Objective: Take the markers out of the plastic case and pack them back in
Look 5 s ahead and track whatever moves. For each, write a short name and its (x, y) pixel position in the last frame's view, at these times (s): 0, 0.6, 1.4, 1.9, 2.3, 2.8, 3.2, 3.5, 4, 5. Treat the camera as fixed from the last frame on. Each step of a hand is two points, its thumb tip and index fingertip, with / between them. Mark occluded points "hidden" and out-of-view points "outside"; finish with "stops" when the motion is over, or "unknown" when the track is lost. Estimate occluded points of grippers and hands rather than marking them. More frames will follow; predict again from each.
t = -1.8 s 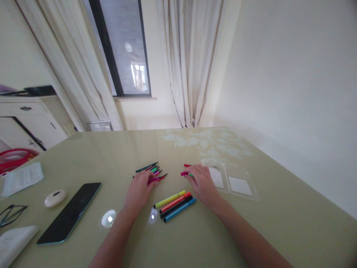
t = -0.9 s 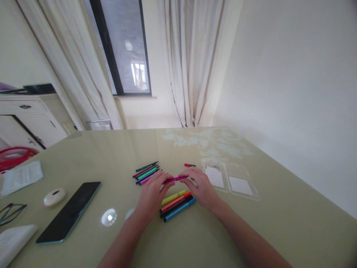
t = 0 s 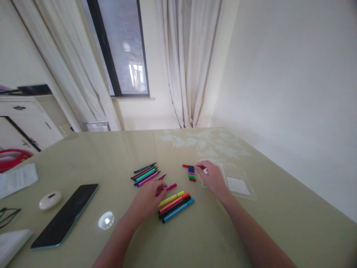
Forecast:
magenta marker: (167, 189) (168, 199) stops
bright green marker: (145, 175) (152, 171) (154, 169) (170, 176) (173, 177) (172, 180) (166, 193) (166, 196) stops
bright green marker cap: (192, 176) (190, 175) (184, 174) (186, 171) (184, 175) (179, 179) hidden hidden hidden hidden
red marker cap: (186, 166) (186, 166) (186, 166) (186, 166) (186, 166) (186, 166) (184, 166) (181, 172) (182, 173) (180, 175)
left hand: (166, 189)/(168, 190) (149, 175)/(152, 175) (150, 173)/(151, 172) (165, 179)/(168, 178) (166, 180)/(172, 178) (167, 182)/(170, 181) (164, 191)/(164, 193) (154, 181)/(154, 182) (157, 181)/(158, 182) (164, 181)/(164, 182)
right hand: (196, 165)/(194, 168) (188, 175)/(187, 176) (185, 176)/(181, 174) (186, 171)/(182, 171) (184, 175)/(180, 173) (180, 177)/(177, 176) (186, 173)/(184, 164) (185, 174)/(182, 170) (186, 172)/(184, 172) (184, 174)/(182, 175)

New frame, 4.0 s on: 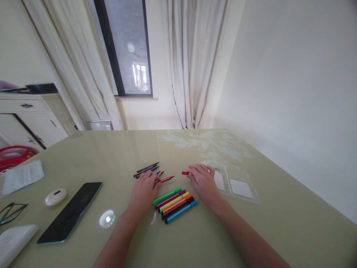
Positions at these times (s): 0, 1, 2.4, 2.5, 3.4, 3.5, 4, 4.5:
red marker: (165, 180) (173, 179) (174, 189) (175, 190) (171, 194) stops
pink marker: (157, 177) (157, 177) (157, 177) (157, 177) (151, 178) (156, 179) (172, 178) (177, 180)
pink marker cap: (194, 175) (194, 175) (194, 175) (194, 175) (192, 173) (191, 172) (187, 174) (185, 178)
left hand: (160, 182)/(161, 182) (167, 182)/(167, 182) (169, 190)/(170, 192) (171, 191)/(172, 194) (149, 179)/(148, 180) (151, 180)/(150, 181) (169, 180)/(168, 183) (171, 180)/(173, 181)
right hand: (189, 173)/(187, 173) (187, 175)/(185, 176) (195, 174)/(194, 176) (195, 174)/(195, 177) (193, 173)/(192, 175) (192, 172)/(190, 174) (188, 174)/(187, 174) (185, 176)/(182, 177)

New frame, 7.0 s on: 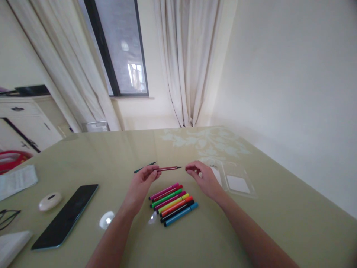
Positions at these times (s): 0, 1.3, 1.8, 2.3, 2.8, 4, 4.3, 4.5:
brown marker: (167, 169) (172, 174) (162, 181) (164, 187) stops
dark blue marker: (147, 174) (147, 174) (147, 174) (145, 175) (156, 175) (173, 178) (172, 178) (166, 178)
brown marker cap: (189, 168) (182, 174) hidden hidden hidden hidden hidden hidden
dark blue marker cap: (191, 170) (191, 170) (191, 170) (191, 170) (190, 173) (181, 176) (180, 176) hidden
left hand: (159, 170)/(158, 168) (167, 176)/(167, 174) (158, 180)/(159, 182) (144, 176)/(145, 177) (153, 176)/(154, 177) (169, 181)/(171, 180) (170, 179)/(172, 179) (165, 179)/(166, 180)
right hand: (188, 170)/(187, 170) (183, 175)/(180, 173) (196, 168)/(193, 167) (193, 173)/(191, 172) (191, 174)/(188, 172) (182, 178)/(181, 175) (182, 175)/(181, 171) (194, 163)/(192, 160)

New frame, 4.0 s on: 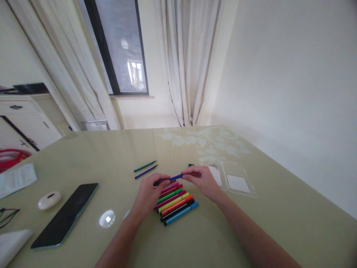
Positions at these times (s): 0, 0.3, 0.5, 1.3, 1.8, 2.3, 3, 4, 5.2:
dark blue marker: (173, 178) (173, 177) (166, 177) (167, 185) stops
dark purple marker: (146, 172) (146, 172) (146, 172) (153, 173) (168, 176) (173, 177) (160, 175) (162, 183) (162, 183)
dark green marker: (145, 166) (145, 166) (145, 166) (145, 166) (145, 166) (145, 166) (145, 166) (167, 172) (173, 176)
dark purple marker cap: (191, 167) (191, 167) (191, 167) (191, 171) (184, 171) (181, 174) hidden hidden hidden
dark green marker cap: (191, 165) (191, 165) (191, 165) (191, 165) (191, 165) (191, 165) (191, 165) (186, 169) (180, 174)
left hand: (170, 180)/(171, 179) (171, 178)/(173, 178) (165, 178)/(166, 179) (149, 174)/(150, 174) (164, 177)/(165, 176) (168, 178)/(170, 178) (154, 176)/(156, 177) (161, 174)/(163, 172) (167, 176)/(169, 174)
right hand: (182, 177)/(181, 174) (183, 174)/(181, 171) (194, 162)/(192, 159) (193, 172)/(191, 172) (186, 173)/(183, 171) (184, 174)/(181, 173) (196, 166)/(192, 161) (187, 170)/(183, 168) (183, 172)/(180, 171)

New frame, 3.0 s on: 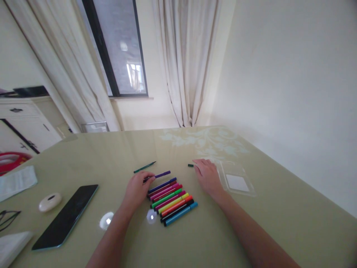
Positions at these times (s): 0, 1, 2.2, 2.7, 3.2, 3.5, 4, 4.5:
light blue marker: (181, 214) (181, 214) (181, 214) (181, 214) (189, 208) (173, 197) (160, 189) (161, 189)
black marker: (177, 211) (177, 211) (177, 211) (177, 211) (189, 204) (174, 195) (161, 187) (162, 187)
orange marker: (177, 206) (177, 206) (177, 206) (177, 206) (187, 199) (174, 191) (161, 185) (162, 184)
yellow marker: (173, 203) (173, 203) (173, 203) (173, 203) (186, 196) (173, 188) (161, 182) (162, 181)
magenta marker: (170, 200) (170, 200) (170, 200) (170, 200) (184, 193) (173, 185) (161, 179) (161, 179)
bright green marker: (166, 198) (166, 198) (166, 198) (166, 198) (158, 208) (174, 184) (168, 180) (162, 177)
red marker: (167, 194) (167, 194) (167, 194) (167, 194) (158, 202) (173, 180) (161, 176) (161, 173)
pink marker: (164, 191) (164, 191) (164, 191) (164, 191) (158, 200) (173, 178) (161, 173) (161, 171)
brown marker: (162, 189) (162, 189) (162, 189) (162, 189) (158, 197) hidden hidden hidden
dark blue marker: (162, 185) (162, 185) (162, 185) (162, 185) (159, 195) (166, 177) (157, 170) (156, 168)
dark purple marker: (159, 176) (161, 183) (161, 183) (161, 183) (153, 189) (154, 178) (145, 172) (145, 170)
dark green marker: (144, 167) (166, 172) (172, 176) (156, 179) (153, 182) (149, 176) (144, 168) (144, 166)
clear plastic case: (228, 177) (228, 177) (228, 177) (228, 177) (225, 176) (225, 176) (210, 178) (203, 181)
dark green marker cap: (191, 165) (185, 169) (180, 175) hidden hidden hidden hidden hidden
left hand: (154, 177)/(156, 178) (161, 174)/(163, 172) (166, 176)/(168, 175) (148, 178)/(152, 180) (196, 204)/(180, 179) (180, 192)/(162, 172) (167, 185)/(153, 167) (168, 186)/(155, 167)
right hand: (195, 166)/(191, 162) (186, 170)/(183, 168) (182, 173)/(179, 171) (203, 158)/(200, 156) (210, 164)/(211, 162) (212, 164)/(211, 162) (198, 168)/(195, 167) (192, 170)/(189, 170)

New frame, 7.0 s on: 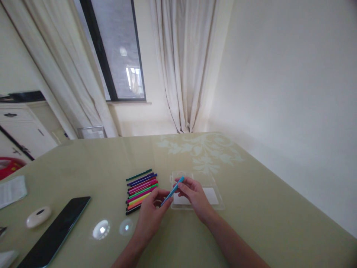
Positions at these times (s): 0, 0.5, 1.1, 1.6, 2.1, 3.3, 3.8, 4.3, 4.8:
light blue marker: (173, 191) (188, 187) (179, 196) (176, 197) (177, 193) stops
black marker: (133, 210) (133, 210) (133, 210) (133, 210) (133, 210) (153, 197) (164, 195) (165, 204) (183, 187)
left hand: (173, 197)/(171, 195) (176, 212)/(178, 207) (177, 211)/(181, 197) (178, 212)/(183, 201) (177, 213)/(182, 201) (154, 200)/(154, 200) (166, 196)/(167, 195) (171, 195)/(171, 196) (179, 210)/(179, 197)
right hand: (179, 183)/(176, 180) (187, 175)/(186, 173) (179, 182)/(178, 179) (179, 186)/(176, 186) (181, 189)/(174, 189) (186, 189)/(177, 185) (182, 184)/(176, 182) (177, 187)/(175, 184) (185, 177)/(183, 173)

